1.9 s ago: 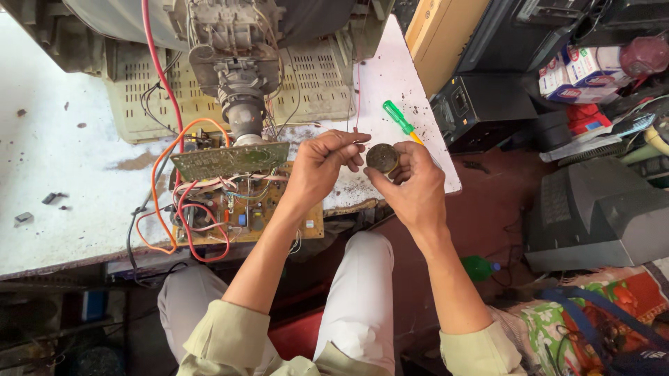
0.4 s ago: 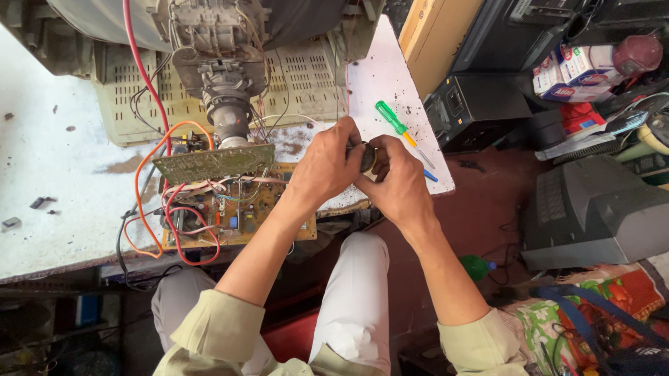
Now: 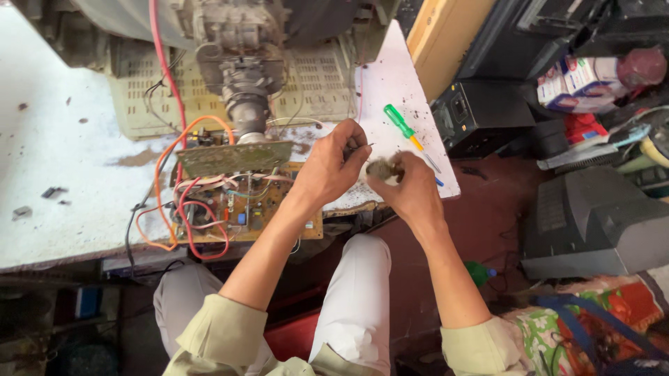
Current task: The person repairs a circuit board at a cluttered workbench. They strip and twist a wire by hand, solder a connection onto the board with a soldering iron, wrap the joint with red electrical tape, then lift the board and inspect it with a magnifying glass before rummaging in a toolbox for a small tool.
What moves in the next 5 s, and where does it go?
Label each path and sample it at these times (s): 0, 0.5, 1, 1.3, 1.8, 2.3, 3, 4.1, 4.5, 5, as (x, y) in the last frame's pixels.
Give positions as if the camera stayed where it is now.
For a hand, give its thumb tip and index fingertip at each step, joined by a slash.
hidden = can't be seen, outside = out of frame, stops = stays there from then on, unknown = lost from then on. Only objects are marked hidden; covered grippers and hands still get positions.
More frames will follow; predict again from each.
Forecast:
yellow soldering iron: hidden outside outside outside (462, 251) (464, 264) (430, 261) (427, 222) (443, 226) (412, 228)
thin red and black wire pair: (358, 107) hidden hidden hidden (351, 115) (357, 124) (335, 123) (345, 125) (345, 129) (351, 123)
left hand: (368, 150)/(360, 143) (363, 159)/(362, 149) (354, 161)/(356, 155) (339, 170)/(339, 165) (349, 153)/(350, 153) (361, 157)/(356, 156) (330, 147)/(325, 150) (344, 154)/(339, 156) (346, 156)/(340, 160) (350, 157)/(343, 161)
right hand: (371, 181)/(393, 170) (340, 200)/(347, 202) outside outside (485, 248)/(455, 237) (481, 260)/(468, 252) (433, 262)/(433, 254) (418, 214)/(419, 205) (439, 221)/(440, 210) (402, 224)/(406, 210)

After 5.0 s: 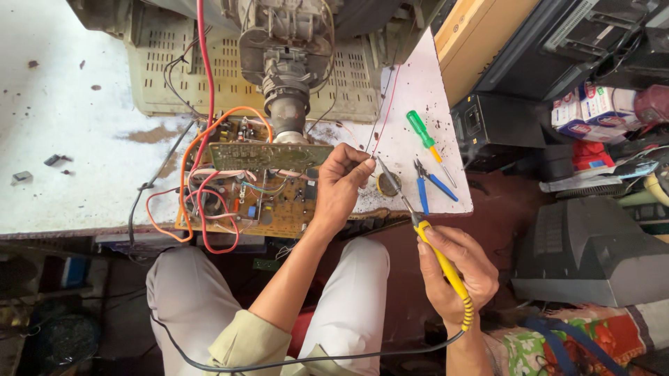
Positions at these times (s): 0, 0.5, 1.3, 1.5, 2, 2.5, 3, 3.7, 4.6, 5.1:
yellow soldering iron: (436, 249) (436, 250) (432, 248) (435, 250) (450, 271) (443, 263) (442, 263) (452, 263) outside outside
left hand: (373, 163)/(365, 166) (372, 161)/(366, 166) (372, 162)/(366, 166) (372, 162)/(366, 166) (382, 165)/(382, 151) (380, 167)/(379, 160) (380, 167)/(380, 160) (378, 166)/(378, 161) (294, 278)/(280, 246) outside
right hand: (423, 241)/(430, 228) (423, 240)/(430, 227) (420, 239)/(427, 227) (424, 239)/(432, 227) (441, 261)/(448, 248) (432, 253)/(440, 241) (432, 254)/(440, 242) (445, 255)/(453, 247) outside outside

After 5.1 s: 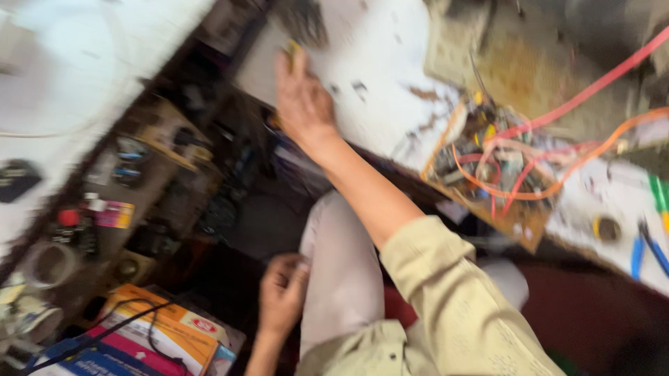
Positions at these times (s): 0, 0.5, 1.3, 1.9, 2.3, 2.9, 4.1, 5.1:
yellow soldering iron: (292, 63) (281, 98) stops
roll of red electrical tape: hidden hidden hidden hidden hidden (396, 211) (449, 242) (443, 252)
left hand: (305, 270)/(303, 261) (315, 217)/(356, 209) (393, 217)/(393, 210) (382, 223)/(382, 213) (372, 210)/(370, 200) (398, 223)/(390, 202) (448, 261)/(450, 253) (437, 269)/(444, 263)
right hand: (293, 89)/(289, 53) (345, 250)/(331, 231) (371, 153)/(382, 149) (366, 149)/(375, 148) (365, 148)/(370, 143) (400, 209)/(399, 215) (462, 253)/(468, 246) (453, 262)/(458, 260)

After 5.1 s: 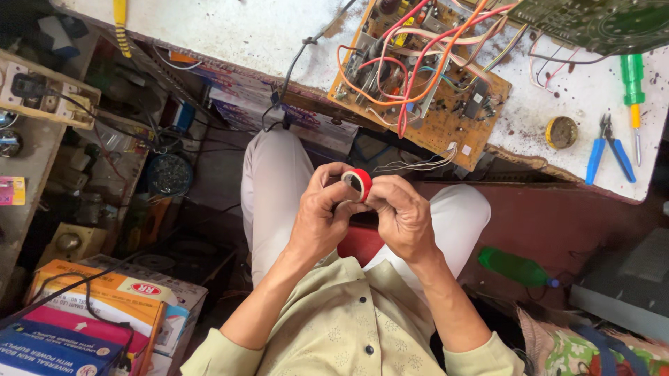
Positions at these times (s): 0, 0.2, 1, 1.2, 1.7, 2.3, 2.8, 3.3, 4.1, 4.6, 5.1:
roll of red electrical tape: (356, 185) (356, 185) (357, 189) (359, 191) (358, 192) (360, 193) (359, 195) stops
left hand: (355, 205)/(358, 198) (355, 206)/(358, 200) (357, 210)/(361, 202) (358, 211)/(362, 202) (357, 212)/(364, 206) (360, 213)/(364, 207) (359, 215)/(361, 210) (354, 212)/(361, 211) stops
right hand: (368, 195)/(370, 193) (369, 198)/(372, 186) (371, 199)/(371, 192) (373, 200)/(375, 197) (380, 203)/(370, 195) (374, 204)/(375, 202) (374, 204)/(378, 201) (373, 205)/(373, 201) (377, 212)/(366, 205) (374, 207)/(378, 204) (376, 207)/(376, 205)

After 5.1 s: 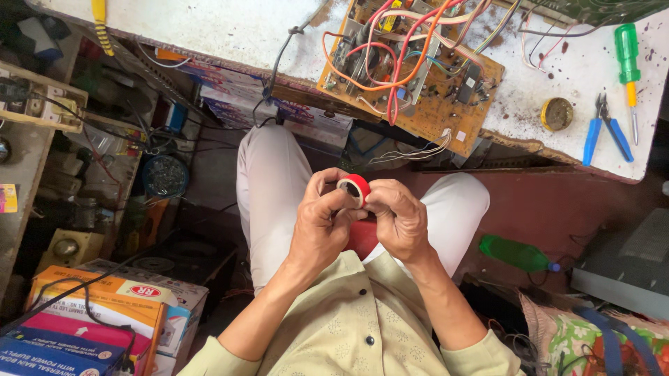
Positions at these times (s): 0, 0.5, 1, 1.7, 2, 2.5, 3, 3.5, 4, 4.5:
roll of red electrical tape: (353, 190) (355, 189) (355, 190) (351, 194) (347, 197) (343, 198) (351, 199) (352, 194) (349, 183) (341, 180)
left hand: (353, 209)/(358, 206) (355, 209)/(361, 204) (355, 209)/(361, 204) (352, 213)/(356, 210) (354, 218)/(351, 213) (341, 217)/(350, 213) (355, 220)/(352, 213) (358, 218)/(356, 209) (348, 210)/(344, 210) (346, 220)/(328, 220)
right hand: (371, 198)/(371, 195) (370, 197)/(373, 193) (372, 198)/(374, 196) (370, 203)/(367, 200) (361, 206)/(365, 198) (362, 211)/(363, 201) (370, 208)/(372, 200) (373, 205)/(378, 198) (371, 192)/(380, 176) (363, 175)/(366, 172)

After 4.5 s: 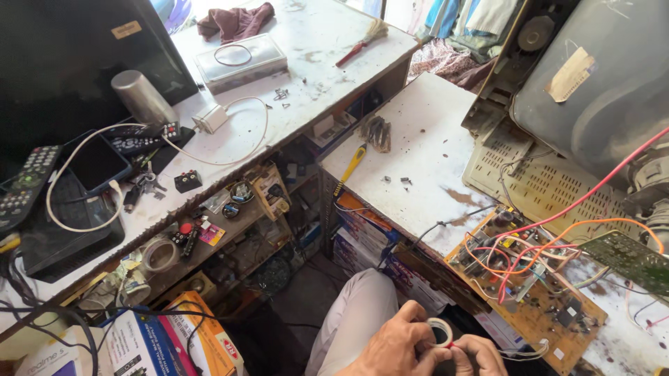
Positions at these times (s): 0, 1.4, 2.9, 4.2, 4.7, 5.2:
roll of red electrical tape: (439, 333) (398, 315) hidden hidden hidden hidden
strip of red tape: hidden (424, 329) outside outside outside outside
thin red and black wire pair: (648, 311) hidden hidden outside outside outside
left hand: (443, 358)/(425, 353) (416, 335)/(406, 329) (480, 286)/(491, 264) outside outside outside
right hand: (455, 345)/(458, 345) (441, 325)/(433, 329) outside outside outside outside

